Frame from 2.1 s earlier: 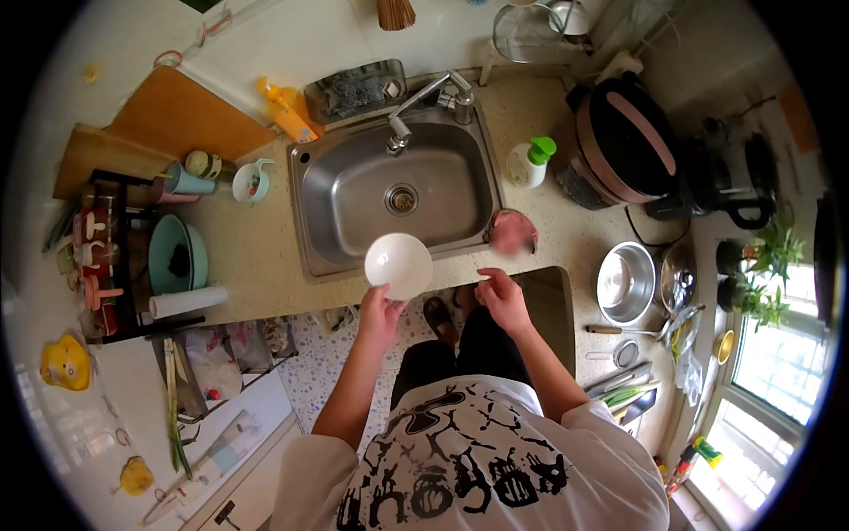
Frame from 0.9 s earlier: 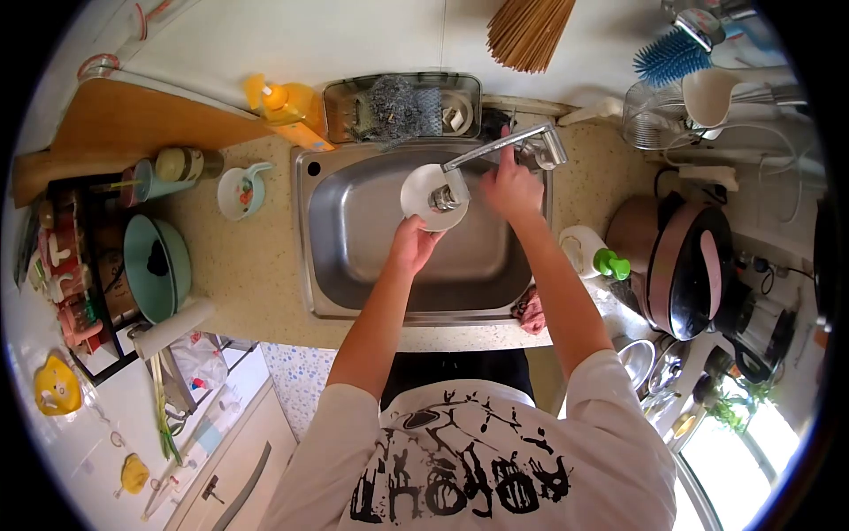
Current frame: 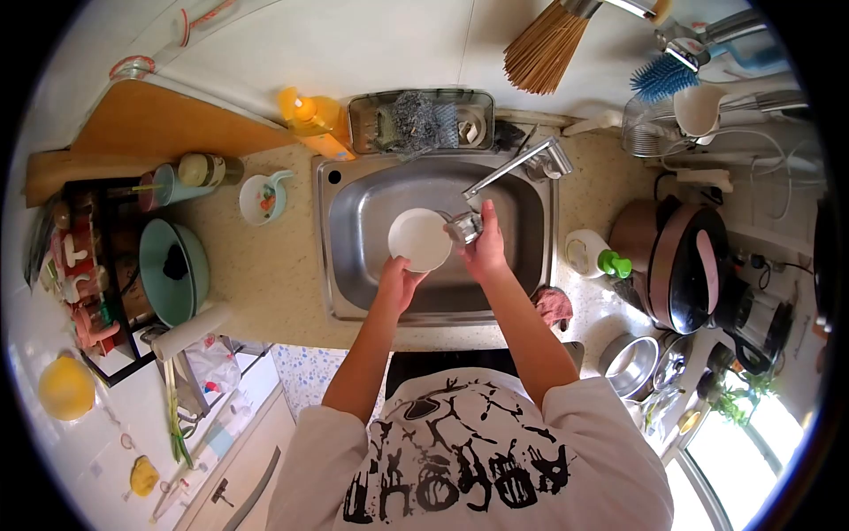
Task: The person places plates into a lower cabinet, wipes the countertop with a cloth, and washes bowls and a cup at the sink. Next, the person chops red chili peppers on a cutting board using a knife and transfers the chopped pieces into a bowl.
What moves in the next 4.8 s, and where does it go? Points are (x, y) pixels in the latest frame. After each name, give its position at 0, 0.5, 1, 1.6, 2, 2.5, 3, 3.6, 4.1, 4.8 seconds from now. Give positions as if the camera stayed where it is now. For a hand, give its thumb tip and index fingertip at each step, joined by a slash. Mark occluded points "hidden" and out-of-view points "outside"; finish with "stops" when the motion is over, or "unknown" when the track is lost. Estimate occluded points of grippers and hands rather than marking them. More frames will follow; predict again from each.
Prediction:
small white bowl with pale green outside: (419, 240) (419, 255) (420, 259) (414, 263) (405, 265) (401, 267) (419, 241) (431, 234) (421, 247) (428, 278)
left hand: (408, 259)/(414, 241) (396, 257)/(401, 248) (394, 261)/(403, 255) (397, 265)/(410, 261) (396, 265)/(389, 264) (411, 282)/(379, 264) (415, 241)/(387, 224) (427, 233)/(396, 212) (408, 253)/(381, 227) (397, 264)/(413, 259)
right hand: (493, 201)/(457, 209) (443, 292)/(433, 273) (402, 310)/(409, 293) (409, 292)/(418, 266) (408, 295)/(410, 287) (412, 292)/(405, 282) (507, 191)/(512, 164) (506, 183)/(513, 146) (505, 190)/(514, 151) (435, 338)/(426, 308)

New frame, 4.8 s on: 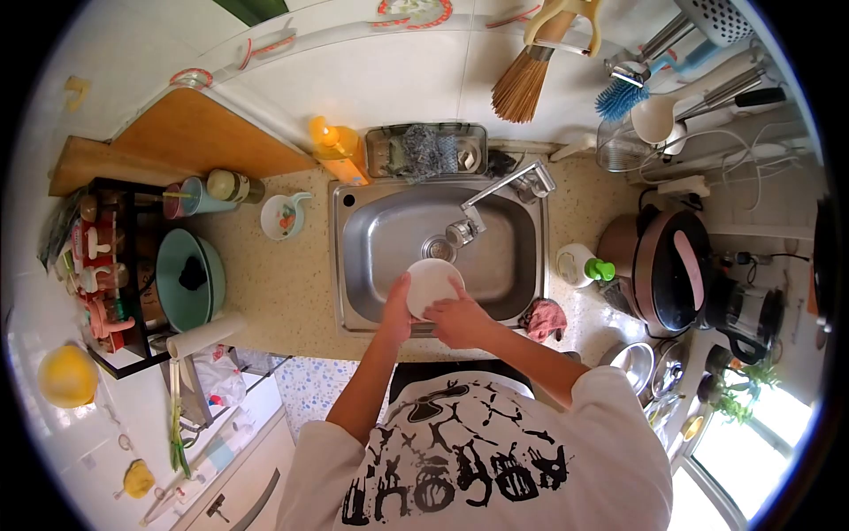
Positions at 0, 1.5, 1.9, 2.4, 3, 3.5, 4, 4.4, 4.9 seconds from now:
small white bowl with pale green outside: (432, 288) (432, 280) (440, 288) (466, 289) (447, 290) (369, 272) (456, 327) (542, 432) (581, 487)
left hand: (405, 275)/(419, 272) (382, 287)/(403, 294) (400, 292)/(411, 297) (453, 296)/(441, 296) (428, 295)/(431, 296) (370, 292)/(354, 256) (439, 322)/(438, 314) (533, 426)/(531, 416) (573, 485)/(578, 476)
right hand: (438, 342)/(430, 316) (460, 262)/(441, 262) (468, 271)/(448, 270) (497, 273)/(474, 272) (435, 328)/(443, 320) (495, 365)/(502, 356) (470, 464)/(473, 464) (435, 491)/(439, 493) (501, 513)/(503, 515)

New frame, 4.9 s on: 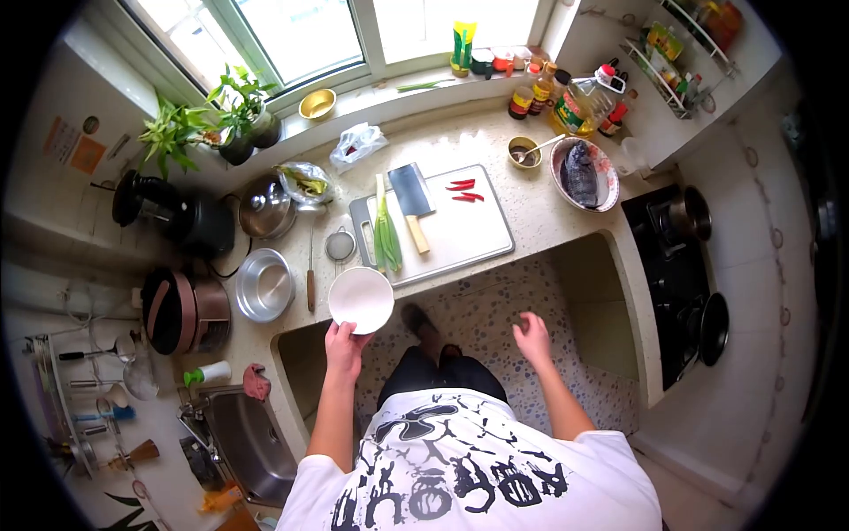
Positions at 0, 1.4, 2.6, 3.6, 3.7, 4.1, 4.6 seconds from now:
small white bowl with pale green outside: (361, 300) (413, 156) (418, 149) stops
cleaver with wooden handle: (411, 199) (512, 176) (511, 188) (463, 214) stops
small bunch of red chili peppers: (462, 185) (462, 185) (467, 183) (441, 208) stops
left hand: (352, 323)/(351, 310) (399, 166)/(394, 165) (462, 179)/(465, 173) (437, 206)/(437, 197) stops
right hand: (515, 328)/(523, 318) (515, 208)/(517, 213) (519, 214)/(521, 219) (481, 239)/(488, 238) stops

